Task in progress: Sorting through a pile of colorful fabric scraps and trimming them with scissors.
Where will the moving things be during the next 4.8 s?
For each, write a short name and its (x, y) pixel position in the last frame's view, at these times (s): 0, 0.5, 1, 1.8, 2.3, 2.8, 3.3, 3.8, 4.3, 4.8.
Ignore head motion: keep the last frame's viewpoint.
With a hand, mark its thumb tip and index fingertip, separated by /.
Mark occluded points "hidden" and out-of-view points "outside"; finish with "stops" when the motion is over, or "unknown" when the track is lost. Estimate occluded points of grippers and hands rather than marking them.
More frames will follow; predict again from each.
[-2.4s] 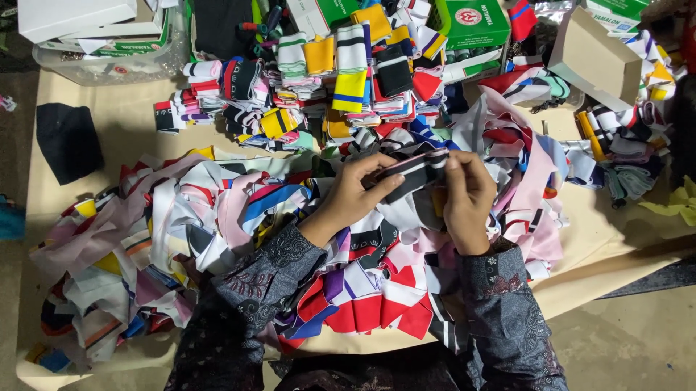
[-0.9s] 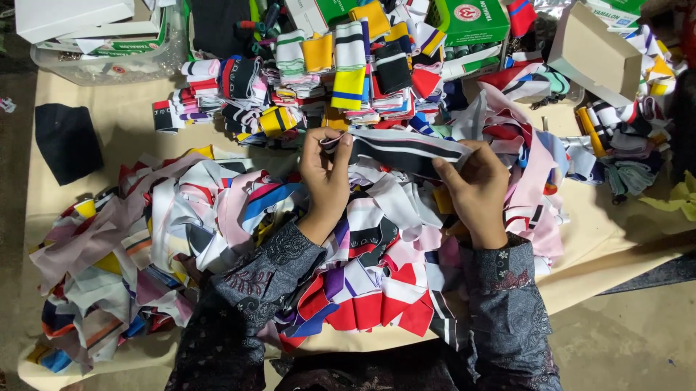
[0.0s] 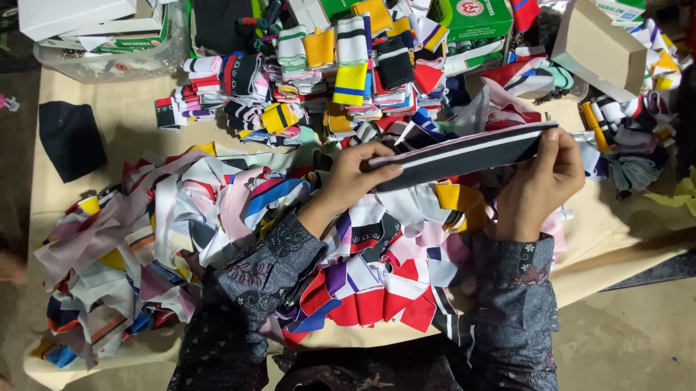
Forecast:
black fabric strip with white stripe: (462, 155) (462, 162) (403, 180) (415, 175) (423, 177) (417, 183) (373, 189) (382, 190) (375, 186) (379, 181)
left hand: (399, 171)/(396, 164) (401, 184)/(408, 165) (399, 168)/(405, 165) (401, 175)/(410, 162) (407, 179)/(415, 169) (384, 196)/(383, 193) (377, 191)/(378, 188) (373, 191)/(371, 186) (377, 197)/(369, 187) (379, 198)/(371, 198)
right hand: (556, 131)/(546, 132) (547, 132)/(537, 130) (408, 173)/(402, 171) (435, 179)/(431, 174) (442, 180)/(436, 172) (456, 169)/(448, 161) (373, 199)/(374, 183) (404, 180)/(409, 153) (387, 184)/(374, 176) (395, 171)/(389, 164)

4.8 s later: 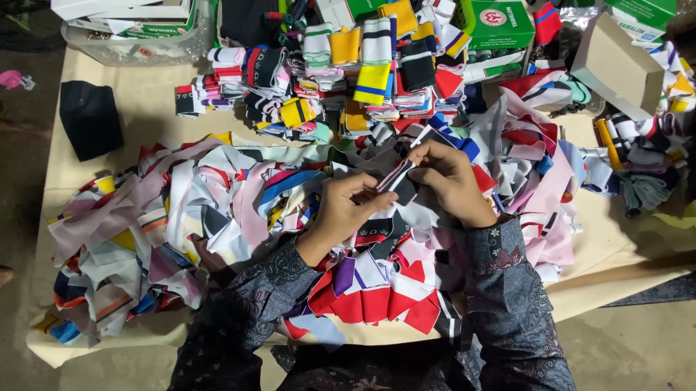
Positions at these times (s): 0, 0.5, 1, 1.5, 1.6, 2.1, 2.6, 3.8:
black fabric strip with white stripe: (397, 179) (393, 182) (396, 174) (385, 173) (384, 172) (387, 175) (386, 179) (377, 171)
left hand: (396, 195)/(388, 196) (395, 194)/(390, 187) (385, 187)/(385, 178) (376, 180)/(376, 171) (373, 179)/(372, 170) (374, 180)/(373, 174) (372, 180)/(371, 174) (362, 167)/(369, 163)
right hand: (413, 170)/(407, 163) (398, 174)/(391, 168) (394, 178)/(390, 166) (391, 188)/(385, 174) (393, 184)/(387, 171) (389, 180)/(379, 167) (394, 175)/(380, 169) (390, 174)/(374, 147)

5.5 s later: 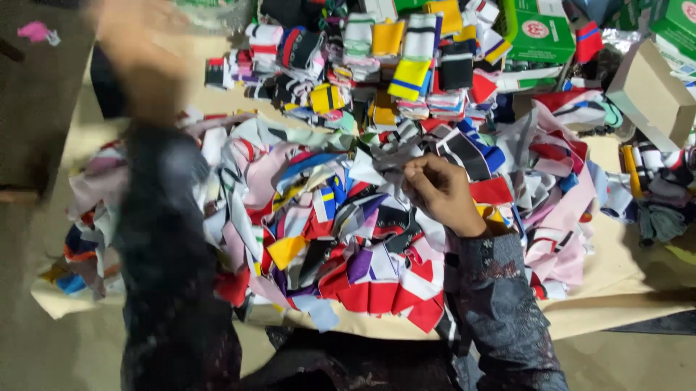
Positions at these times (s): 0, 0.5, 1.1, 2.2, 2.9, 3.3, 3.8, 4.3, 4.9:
black thread snips: hidden hidden hidden hidden hidden (543, 188) (610, 212) (515, 167) (526, 180)
yellow fabric scrap: (492, 214) (492, 214) (492, 214) (492, 255) (479, 248) hidden hidden hidden hidden
left hand: (166, 33)/(135, 25) (257, 191)/(252, 175) (374, 290)/(365, 292) (492, 259)/(498, 241) (484, 211)/(496, 193) (494, 227)/(481, 222) (473, 209)/(486, 194) (470, 188)/(470, 185) (450, 178)/(459, 171)
right hand: (407, 170)/(403, 176) (415, 170)/(409, 167) (593, 268)/(599, 245) (517, 246)/(532, 219) (592, 255)/(593, 238) (520, 182)/(534, 172) (601, 195)/(600, 194) (507, 175)/(507, 157) (512, 173)/(516, 162)

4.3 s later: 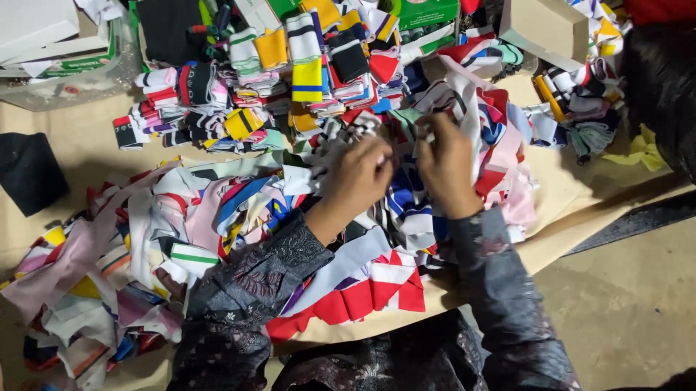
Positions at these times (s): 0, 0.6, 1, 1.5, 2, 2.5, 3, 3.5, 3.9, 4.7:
black thread snips: (426, 134) (442, 142) (412, 155) (392, 170) stops
small folded pink and white fabric piece: hidden hidden hidden hidden (308, 161) (311, 159) (316, 161) (305, 159) (226, 118) hidden
left hand: (394, 167)/(392, 164) (377, 162)/(382, 154) (394, 178)/(399, 171) (377, 191)/(369, 187) (335, 189)/(315, 207) (304, 175)/(300, 164) (307, 171)/(304, 168) (305, 154)/(306, 150) (226, 122)/(225, 112) (251, 131)/(245, 118)
right hand: (423, 143)/(416, 127) (429, 139)/(427, 128) (405, 155)/(407, 157) (382, 176)/(386, 163) (386, 184)/(398, 184) (387, 185)/(394, 186) stops

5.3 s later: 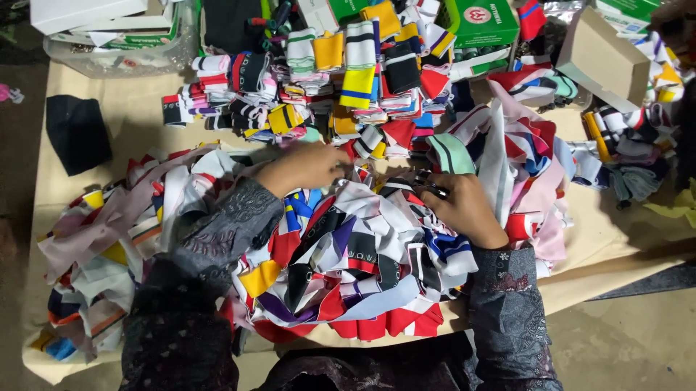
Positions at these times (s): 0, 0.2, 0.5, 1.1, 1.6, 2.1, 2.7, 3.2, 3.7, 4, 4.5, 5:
black thread snips: (427, 188) (437, 184) (460, 175) (465, 168) (479, 167) (492, 166) (499, 199) (506, 229) (606, 216) (501, 193) (640, 202) (578, 185)
white fabric strip with red stripe: hidden hidden hidden hidden hidden hidden hidden hidden hidden hidden (509, 128) (510, 154)
mint green fabric strip with black stripes: (451, 153) (451, 153) (453, 150) (455, 144) (469, 178) (520, 164) (520, 164) (520, 164) hidden hidden hidden hidden
left hand: (340, 173)/(342, 174) (355, 171)/(355, 172) (398, 150)/(410, 138) (429, 186)/(431, 184) (426, 179)/(448, 150) (443, 138)/(476, 121) (514, 150)/(513, 147) (480, 225)/(489, 219) (460, 169)/(462, 157) (469, 168)/(470, 159) (464, 168)/(461, 175) (456, 193)/(466, 154)
right hand: (419, 192)/(425, 191) (429, 185)/(427, 186) (446, 168)/(447, 174) (452, 166)/(464, 154) (456, 172)/(457, 183) (484, 160)/(489, 165) (520, 231)/(536, 196) (482, 219)/(494, 201) (575, 199)/(600, 175) (478, 192)/(491, 159) (598, 196)/(599, 192) (542, 165)/(550, 144)

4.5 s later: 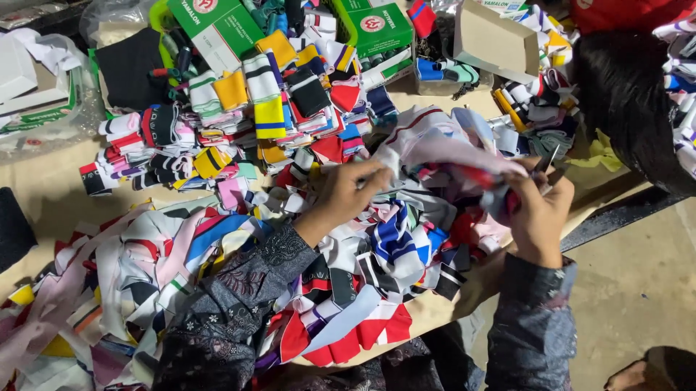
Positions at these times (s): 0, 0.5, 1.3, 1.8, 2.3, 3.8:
black thread snips: (544, 172) (485, 170) (512, 148) (606, 147) (474, 167) (518, 136)
white fabric strip with red stripe: (419, 128) (427, 155) (441, 156) (495, 156) (463, 187) (463, 187)
left hand: (388, 175)/(390, 181) (391, 198)/(390, 160) (393, 183)/(400, 169) (398, 208)/(411, 197) (400, 194)/(391, 176) (371, 166)/(377, 168)
right hand: (511, 173)/(510, 170) (451, 159)/(453, 138) (484, 138)/(489, 158) (573, 139)/(579, 137) (444, 159)/(439, 150) (456, 137)/(469, 124)

